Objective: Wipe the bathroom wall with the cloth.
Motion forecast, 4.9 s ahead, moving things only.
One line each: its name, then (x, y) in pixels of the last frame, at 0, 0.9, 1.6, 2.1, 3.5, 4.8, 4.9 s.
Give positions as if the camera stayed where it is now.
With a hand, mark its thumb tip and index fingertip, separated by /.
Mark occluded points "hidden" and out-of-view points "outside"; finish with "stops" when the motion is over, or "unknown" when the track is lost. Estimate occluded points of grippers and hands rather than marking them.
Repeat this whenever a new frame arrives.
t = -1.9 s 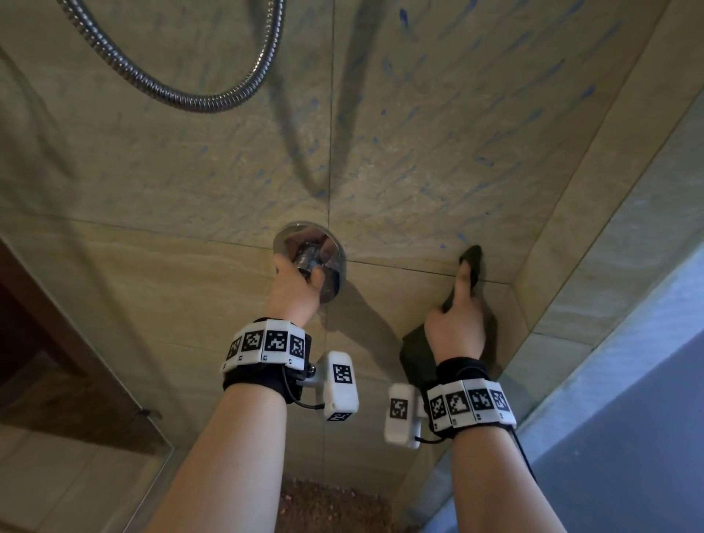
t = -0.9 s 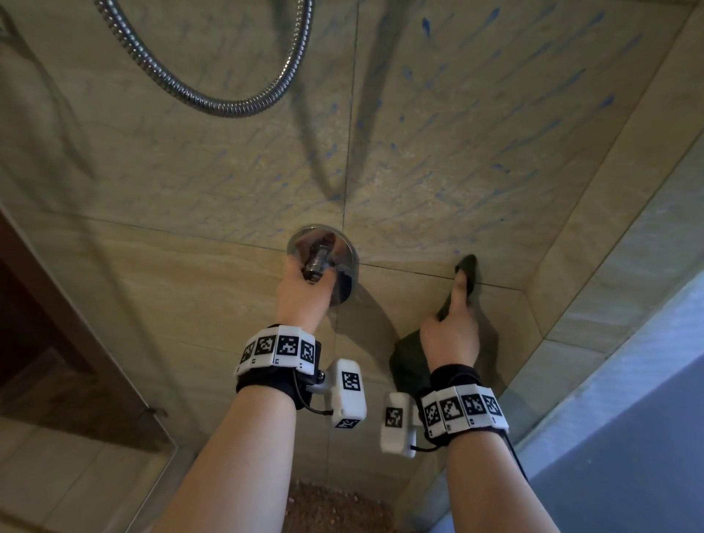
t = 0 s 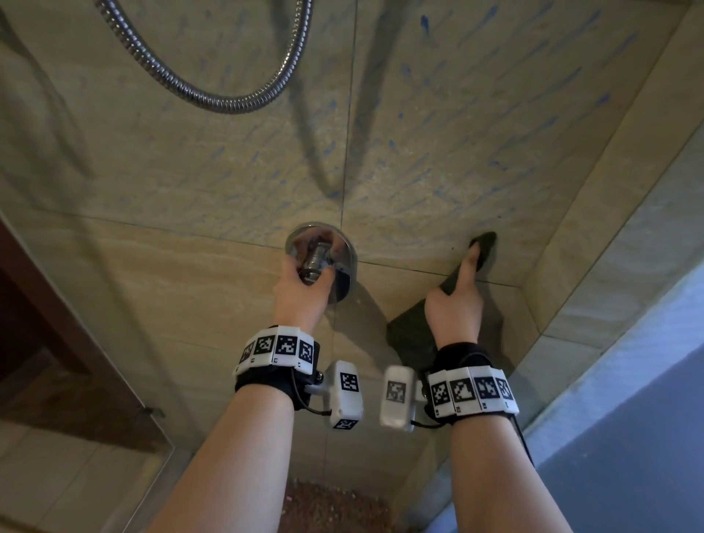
dark green cloth: (411, 332) (424, 337) (397, 347) (412, 335) (422, 345) (399, 333) (384, 345)
right hand: (443, 293)/(481, 242) (442, 297)/(478, 244) (414, 306)/(438, 253) (437, 307)/(484, 264) (435, 296)/(452, 241) (414, 294)/(437, 239) (403, 301)/(413, 244)

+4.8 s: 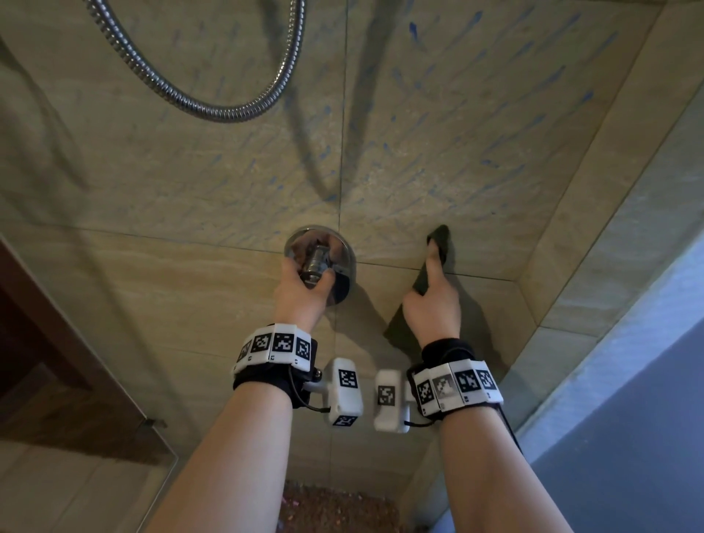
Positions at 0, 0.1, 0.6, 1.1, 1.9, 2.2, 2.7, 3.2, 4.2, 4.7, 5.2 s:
dark green cloth: (400, 331) (386, 343) (389, 346) (378, 347) (397, 329) (379, 344) (378, 340) (373, 343) (364, 347) (363, 342) (371, 341)
right hand: (413, 292)/(434, 237) (403, 299)/(410, 243) (397, 307)/(405, 253) (384, 304)/(387, 250) (410, 283)/(430, 234) (389, 295)/(390, 243) (394, 290)/(397, 237) (381, 290)/(379, 237) (366, 297)/(365, 245) stops

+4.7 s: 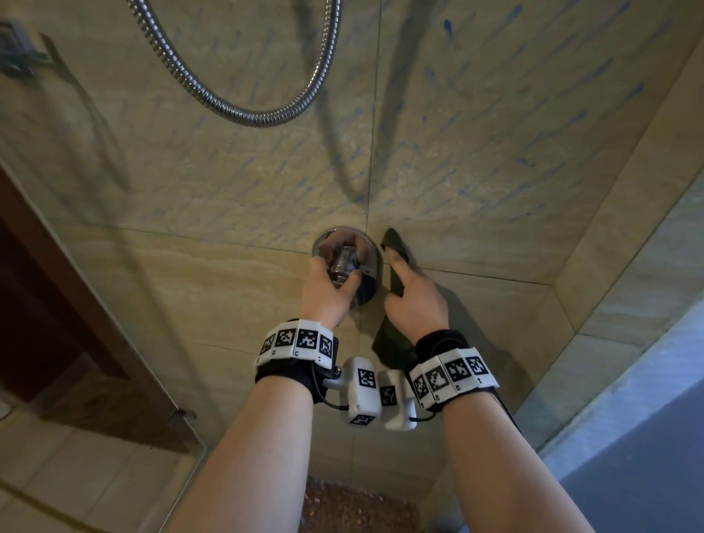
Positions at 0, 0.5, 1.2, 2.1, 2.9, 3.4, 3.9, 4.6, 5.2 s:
dark green cloth: (389, 344) (397, 343) (396, 357) (387, 350) (442, 353) (413, 362) (394, 344) (399, 341) (410, 334)
right hand: (391, 294)/(386, 244) (396, 294)/(391, 244) (395, 307)/(383, 263) (396, 308)/(408, 258) (471, 323)/(526, 285) (420, 320)/(437, 266) (391, 298)/(388, 245) (401, 287)/(415, 231) (414, 282)/(438, 224)

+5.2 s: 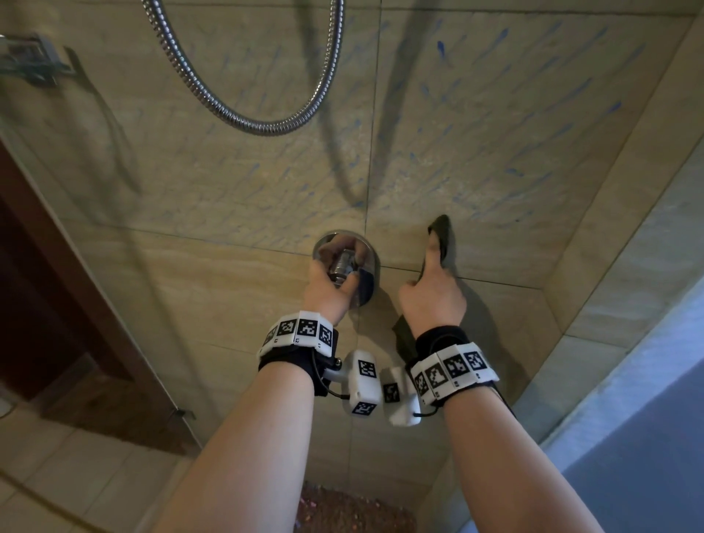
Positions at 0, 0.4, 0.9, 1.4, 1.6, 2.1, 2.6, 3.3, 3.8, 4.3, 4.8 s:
dark green cloth: (405, 334) (403, 327) (380, 336) (377, 336) (382, 335) (374, 331) (385, 326) (378, 325) (375, 328) (379, 326) (382, 322)
right hand: (409, 284)/(433, 230) (408, 271)/(424, 218) (391, 289)/(415, 237) (386, 284)/(395, 234) (378, 282)/(373, 230) (370, 284)/(367, 231) (382, 287)/(373, 239) (378, 268)/(370, 222) (381, 272)/(383, 223) (382, 271)/(390, 217) (390, 262)/(403, 207)

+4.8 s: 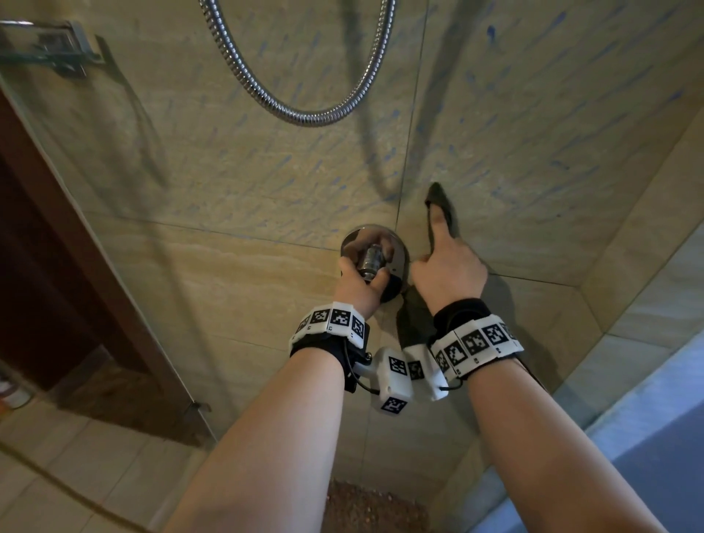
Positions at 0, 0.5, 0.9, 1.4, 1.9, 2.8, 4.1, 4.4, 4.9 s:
dark green cloth: (414, 319) (424, 317) (419, 324) (427, 325) (433, 313) (418, 314) (451, 327) (418, 327) (441, 329)
right hand: (423, 258)/(437, 202) (434, 254)/(448, 197) (424, 266)/(443, 210) (431, 268)/(457, 209) (437, 252)/(479, 194) (435, 250)/(466, 192) (461, 270)/(511, 219) (436, 270)/(472, 217) (454, 275)/(506, 227)

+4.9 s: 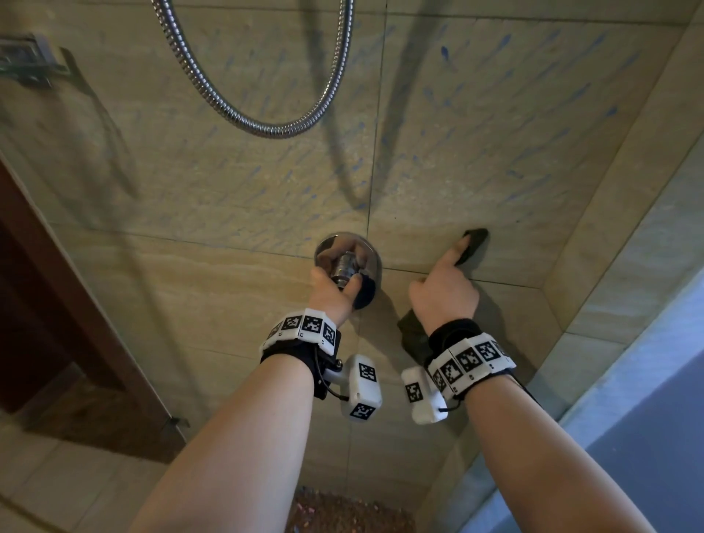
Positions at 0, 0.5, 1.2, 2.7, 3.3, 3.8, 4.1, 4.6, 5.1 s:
dark green cloth: (412, 333) (441, 330) (441, 331) (432, 330) (416, 350) (451, 338) (426, 341) (429, 331) (462, 328)
left hand: (356, 275)/(331, 273) (355, 275)/(329, 272) (356, 275)/(331, 272) (356, 275)/(331, 273) (356, 274)/(330, 271) (357, 274)/(329, 273) (356, 274)/(331, 274) (355, 272)/(327, 267) (421, 234)/(416, 204)
right hand: (423, 280)/(471, 232) (452, 277)/(510, 233) (459, 277)/(523, 239) (459, 275)/(512, 249) (433, 298)/(483, 262) (475, 289)/(540, 258) (455, 295)/(491, 286) (431, 283)/(445, 226) (468, 269)/(480, 214)

